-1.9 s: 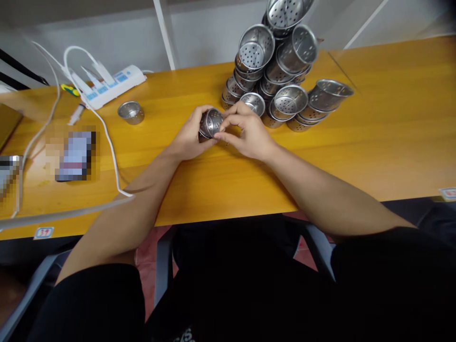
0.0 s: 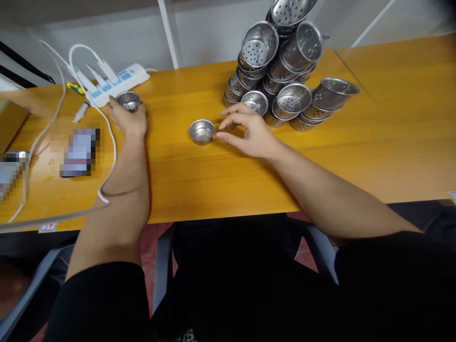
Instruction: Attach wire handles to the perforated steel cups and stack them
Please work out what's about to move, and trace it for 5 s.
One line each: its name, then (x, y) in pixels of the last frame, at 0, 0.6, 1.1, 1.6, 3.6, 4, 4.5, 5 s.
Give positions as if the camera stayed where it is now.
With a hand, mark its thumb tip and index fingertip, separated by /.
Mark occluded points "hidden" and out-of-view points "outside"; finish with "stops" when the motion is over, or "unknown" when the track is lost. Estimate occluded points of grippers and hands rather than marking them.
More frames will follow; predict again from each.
small perforated steel cup: (202, 132) (202, 128) (211, 123) (212, 121) (123, 92) stops
right hand: (213, 140)/(218, 132) (218, 148)/(222, 140) (208, 144)/(204, 126) (209, 141)/(205, 133) (211, 148)/(220, 141) (216, 152)/(222, 145) (219, 134)/(219, 122) (232, 123)/(243, 119)

